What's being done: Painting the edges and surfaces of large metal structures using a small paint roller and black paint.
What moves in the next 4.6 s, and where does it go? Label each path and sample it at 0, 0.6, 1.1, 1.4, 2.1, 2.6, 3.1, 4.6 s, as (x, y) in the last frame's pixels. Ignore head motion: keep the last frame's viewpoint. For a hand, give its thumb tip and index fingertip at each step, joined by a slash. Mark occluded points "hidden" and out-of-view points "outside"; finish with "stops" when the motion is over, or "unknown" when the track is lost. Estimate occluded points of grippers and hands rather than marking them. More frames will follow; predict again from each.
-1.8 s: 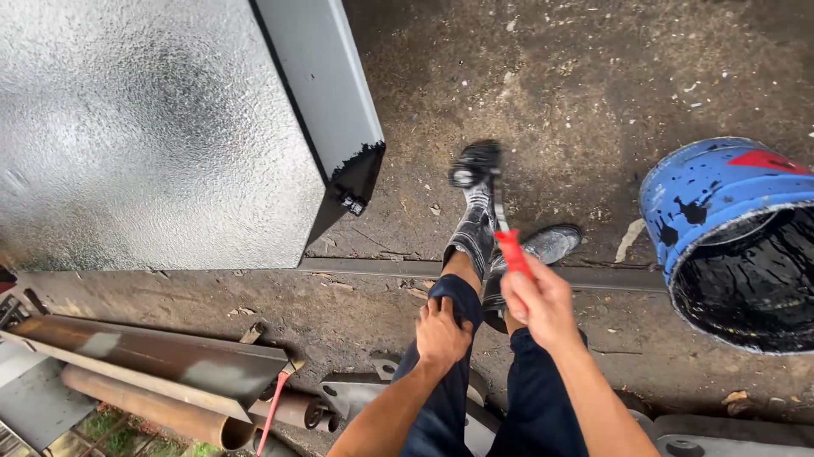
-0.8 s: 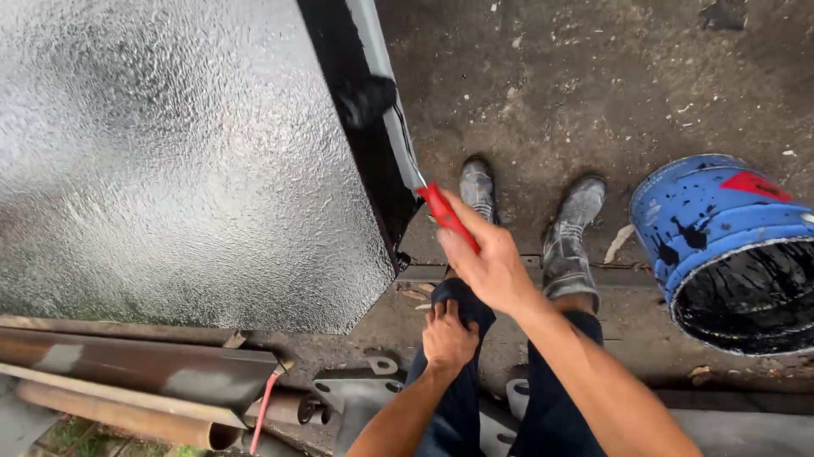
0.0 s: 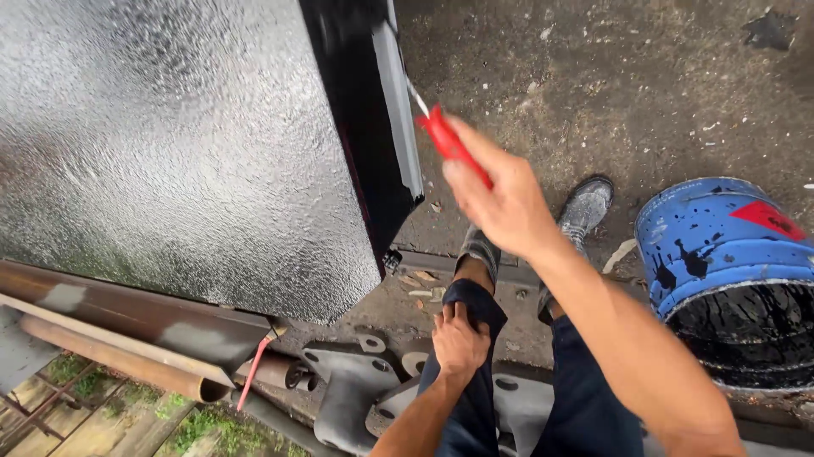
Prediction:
small paint roller with red handle: (421, 104) (440, 287) (443, 176) (440, 166) (431, 140) outside hidden (461, 192)
right hand: (451, 172)/(447, 123) (465, 319)/(462, 284) (469, 220)/(465, 189) outside (450, 191)/(449, 157) (449, 0)/outside outside (474, 236)/(477, 206)

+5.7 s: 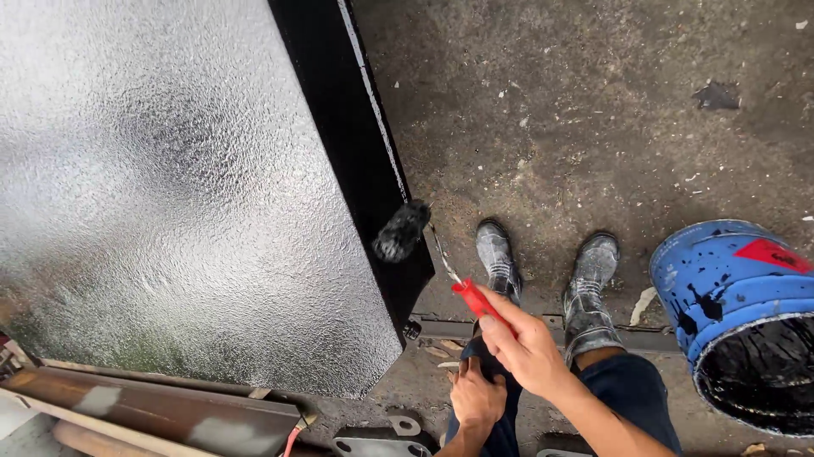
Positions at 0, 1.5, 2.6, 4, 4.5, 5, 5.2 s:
small paint roller with red handle: (453, 274) (467, 354) (537, 295) hidden hidden hidden outside
blue paint bucket: (743, 324) (743, 324) (743, 324) (743, 324) (783, 342) (691, 306) (695, 299)
left hand: (495, 377)/(475, 362) (518, 394)/(496, 372) (504, 363)/(498, 350) outside (764, 412)/(739, 365) (707, 368)/(704, 372) (722, 381)/(710, 383)
right hand: (482, 316)/(474, 282) (512, 395)/(500, 355) (551, 355)/(551, 323) unknown

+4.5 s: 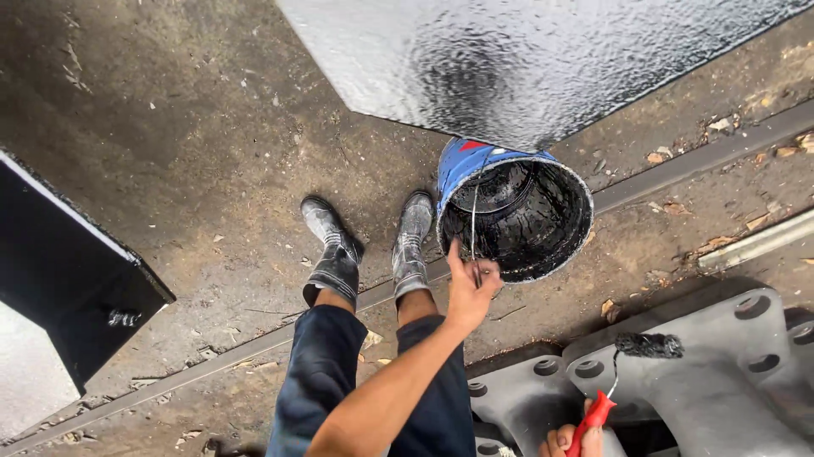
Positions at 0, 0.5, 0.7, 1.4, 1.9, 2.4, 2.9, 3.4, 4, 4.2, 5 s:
small paint roller with red handle: hidden hidden (611, 334) (709, 249) (600, 299) (313, 139) outside outside outside outside outside
blue paint bucket: (514, 211) (425, 208) (405, 201) (274, 188) (256, 177) outside outside outside stops
left hand: (496, 272)/(473, 242) (425, 255)/(426, 259) (413, 259)/(406, 265) (270, 236)/(265, 238) (225, 219)/(223, 222) outside outside outside outside outside outside

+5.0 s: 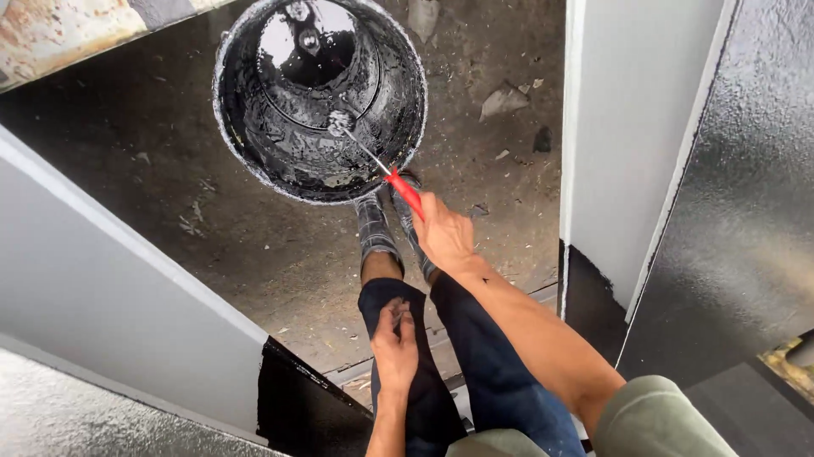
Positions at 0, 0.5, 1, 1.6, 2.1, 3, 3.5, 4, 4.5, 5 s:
small paint roller with red handle: (380, 164) (388, 172) (382, 203) (376, 188) (371, 195) (365, 194) (371, 195) (370, 227) (366, 227) (496, 295)
left hand: (404, 313)/(399, 300) (414, 237)/(409, 226) (391, 221)/(401, 213) (387, 215)/(398, 221) (399, 225)/(391, 228) (378, 218)/(389, 218) (390, 218)/(395, 223) (400, 252)/(391, 251) (400, 242)/(378, 247) (489, 326)/(500, 317)
right hand: (415, 211)/(424, 203) (419, 225)/(427, 206) (436, 290)/(449, 268) (460, 345)/(460, 340) (483, 364)/(484, 356) (502, 383)/(502, 374) (499, 390)/(498, 383) (498, 396)/(496, 391) (499, 395)/(494, 389) (507, 401)/(502, 395)

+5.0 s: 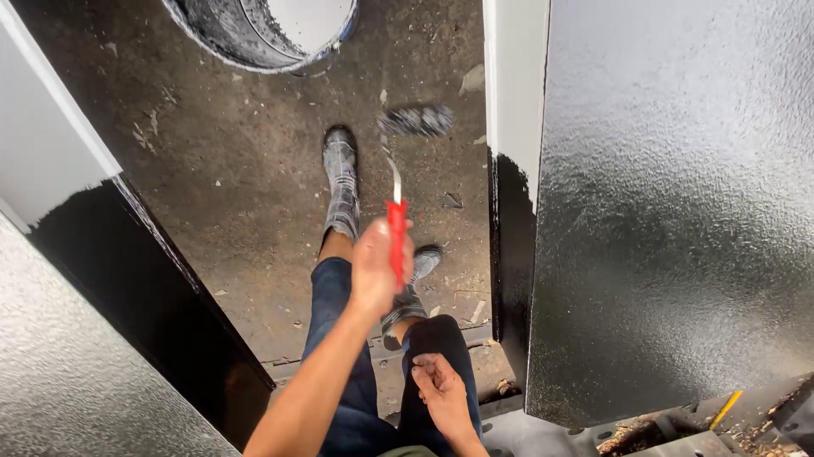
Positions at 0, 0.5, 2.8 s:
small paint roller with red handle: (397, 190) (494, 193) (495, 83)
left hand: (382, 223)/(402, 225) (478, 223)/(483, 228) (480, 118)/(481, 122)
right hand: (416, 370)/(413, 364) (435, 377)/(434, 372) (395, 376)/(393, 369)

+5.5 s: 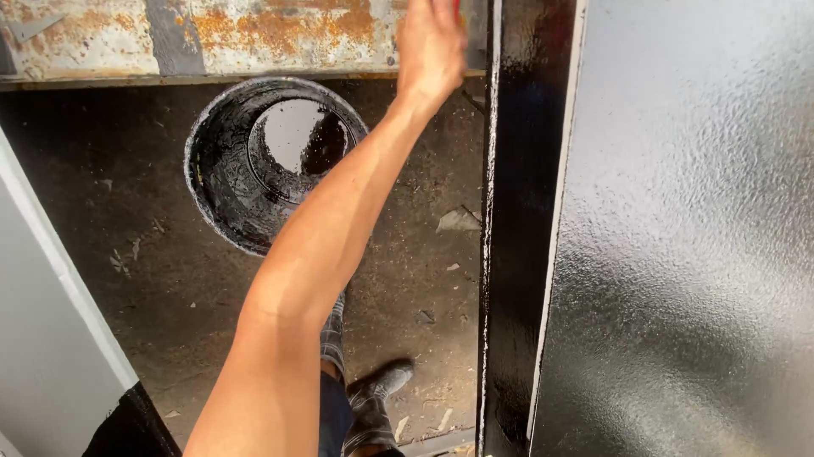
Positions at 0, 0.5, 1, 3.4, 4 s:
small paint roller with red handle: (450, 5) (493, 7) (502, 225) (549, 33) outside
left hand: outside (478, 1)/outside (489, 259)/(482, 258) outside/(558, 23) outside

